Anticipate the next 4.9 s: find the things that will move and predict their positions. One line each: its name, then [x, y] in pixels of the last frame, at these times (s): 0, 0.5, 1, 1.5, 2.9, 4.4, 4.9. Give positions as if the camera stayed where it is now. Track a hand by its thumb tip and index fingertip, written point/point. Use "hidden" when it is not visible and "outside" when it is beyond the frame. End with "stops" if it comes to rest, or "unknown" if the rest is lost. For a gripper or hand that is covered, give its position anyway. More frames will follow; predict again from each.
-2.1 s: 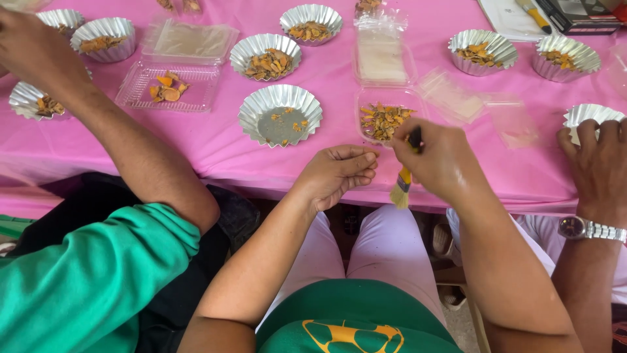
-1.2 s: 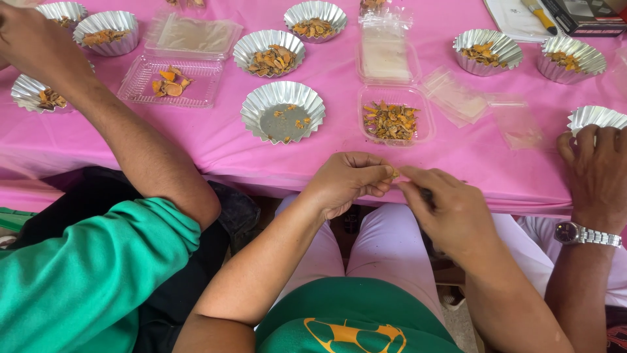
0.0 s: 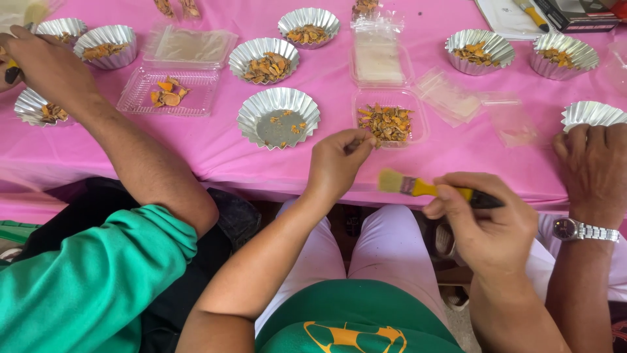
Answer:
yellow-handled paintbrush: [438, 190] [479, 181] [439, 163] [469, 176] [447, 187] [483, 205] [470, 206]
small dried orange root slice: [377, 143] hidden hidden hidden [408, 165] hidden hidden
left hand: [373, 142]/[376, 143] [377, 114]/[384, 101] [379, 134]/[389, 118] [381, 139]/[391, 124] [403, 164]/[403, 165] [311, 91]/[292, 98] [280, 126]/[285, 128]
right hand: [444, 184]/[445, 179] [500, 172]/[502, 174] [460, 154]/[457, 155] [493, 163]/[487, 168] [453, 176]/[457, 164] [502, 189]/[499, 191] [488, 189]/[487, 193]

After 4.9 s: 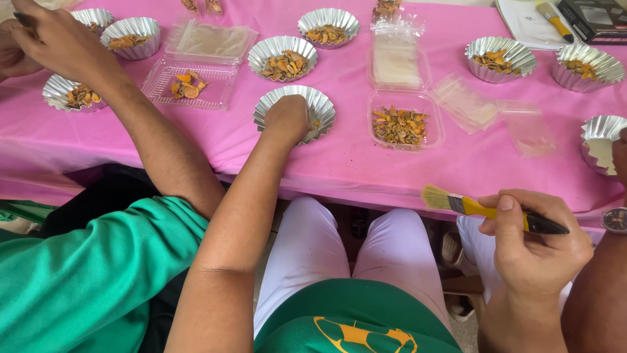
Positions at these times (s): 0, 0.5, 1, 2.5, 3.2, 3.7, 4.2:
yellow-handled paintbrush: [487, 211] [485, 212] [470, 185] [407, 173] [449, 190] [432, 202] [395, 217]
small dried orange root slice: hidden hidden [316, 111] [359, 137] [371, 150] [372, 151] [405, 185]
left hand: [296, 122]/[300, 125] [294, 130]/[300, 127] [315, 103]/[317, 108] [358, 137]/[365, 131] [368, 154]/[371, 144] [369, 152]/[373, 147] [404, 185]/[407, 174]
right hand: [507, 195]/[505, 200] [504, 197]/[501, 200] [494, 184]/[487, 176] [411, 174]/[412, 175] [473, 202]/[469, 199] [438, 194]/[434, 200] [403, 191]/[404, 186]

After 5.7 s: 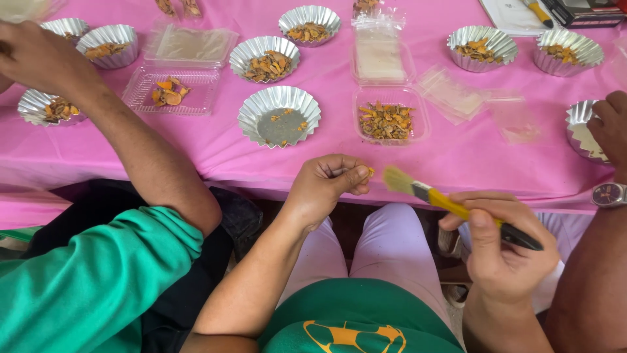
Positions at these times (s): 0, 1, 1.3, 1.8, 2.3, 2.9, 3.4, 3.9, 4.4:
yellow-handled paintbrush: [455, 207] [510, 204] [521, 207] [500, 203] [489, 203] [400, 171] [425, 176] [465, 173] [438, 196]
small dried orange root slice: [370, 171] [378, 106] hidden hidden hidden hidden hidden hidden hidden
small dried orange root slice: hidden hidden hidden hidden [299, 114] [345, 139] [356, 144] [361, 157] [373, 163]
left hand: [364, 171]/[368, 169] [379, 104]/[369, 112] [311, 99]/[329, 98] [285, 128]/[301, 127] [293, 114]/[292, 124] [343, 140]/[346, 141] [350, 143]/[353, 143] [357, 156]/[360, 156] [367, 161]/[373, 161]
right hand: [478, 207]/[468, 208] [545, 201]/[527, 206] [555, 204]/[542, 203] [531, 199]/[519, 199] [512, 198]/[504, 203] [418, 172]/[414, 173] [444, 176]/[439, 175] [511, 173]/[499, 171] [460, 181]/[450, 186]

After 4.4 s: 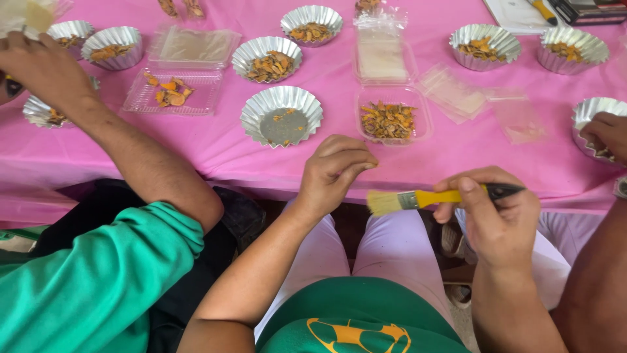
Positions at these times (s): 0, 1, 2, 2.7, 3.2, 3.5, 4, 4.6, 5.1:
yellow-handled paintbrush: [441, 197] [483, 196] [443, 160] [474, 155] [439, 164] [423, 166] [423, 166] [432, 166] [442, 176]
small dried orange root slice: hidden hidden [365, 140] [371, 143] [379, 161] [377, 157] [378, 151] [376, 152] [371, 150]
left hand: [370, 162]/[376, 162] [269, 119]/[275, 117] [362, 142]/[364, 141] [366, 147]/[369, 144] [372, 162]/[375, 159] [372, 158]/[374, 157] [372, 154]/[373, 150] [370, 157]/[370, 145] [365, 152]/[362, 139]
right hand: [463, 182]/[453, 187] [513, 188]/[506, 192] [470, 161]/[466, 160] [507, 150]/[503, 151] [457, 157]/[457, 160] [441, 162]/[438, 164] [441, 166]/[440, 166] [452, 167]/[451, 170] [466, 186]/[462, 183]

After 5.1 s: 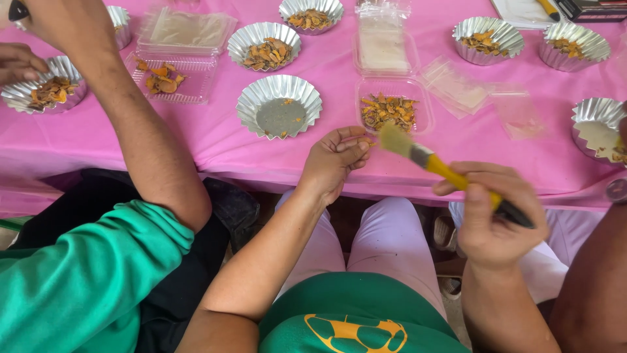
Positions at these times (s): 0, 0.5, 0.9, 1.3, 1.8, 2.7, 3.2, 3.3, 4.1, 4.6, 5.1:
yellow-handled paintbrush: [449, 174] [469, 174] [424, 178] [448, 195] [470, 186] [473, 183] [520, 165] [540, 157] [513, 127] [508, 128] [493, 125]
fluted metal tin with a few dried bits: [279, 107] [279, 107] [279, 107] [279, 107] [279, 107] [279, 107] [279, 107] [279, 107] [287, 103] [289, 116] [288, 123]
small dried orange root slice: [372, 143] [365, 149] [371, 152] [369, 152] [368, 152] [392, 145] hidden hidden hidden hidden hidden
left hand: [367, 145]/[364, 132] [360, 147]/[347, 110] [370, 153]/[354, 115] [366, 153]/[349, 118] [362, 152]/[347, 117] [390, 146]/[380, 118] [367, 108]/[375, 106] [286, 110]/[300, 76] [247, 121]/[235, 91] [256, 128]/[243, 105] [256, 124]/[237, 104]
right hand: [474, 184]/[469, 181] [492, 171]/[484, 174] [393, 165]/[394, 153] [417, 173]/[416, 171] [520, 217]/[490, 179] [505, 181]/[485, 180] [568, 160]/[536, 164] [583, 155]/[556, 153] [546, 123]/[525, 126] [539, 120]/[519, 126] [508, 121]/[502, 125]

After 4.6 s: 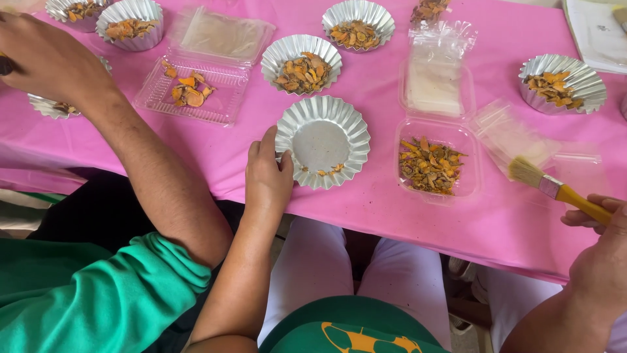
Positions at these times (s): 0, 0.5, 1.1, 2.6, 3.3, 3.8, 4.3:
yellow-handled paintbrush: [582, 203] [564, 198] [566, 210] [558, 213] [563, 214] [564, 214] [494, 204]
small dried orange root slice: hidden hidden hidden hidden hidden [333, 176] [343, 150]
left hand: [284, 154]/[274, 127] [285, 154]/[267, 129] [311, 193]/[319, 200] [316, 186]/[318, 195] [316, 181]/[324, 195] [325, 180]/[321, 188] [342, 157]/[342, 154]
right hand: outside/[597, 202] [586, 200]/[577, 200] [598, 214]/[576, 205] [592, 210]/[569, 216] [598, 213]/[575, 215] [599, 214]/[575, 215] [539, 222]/[515, 202]

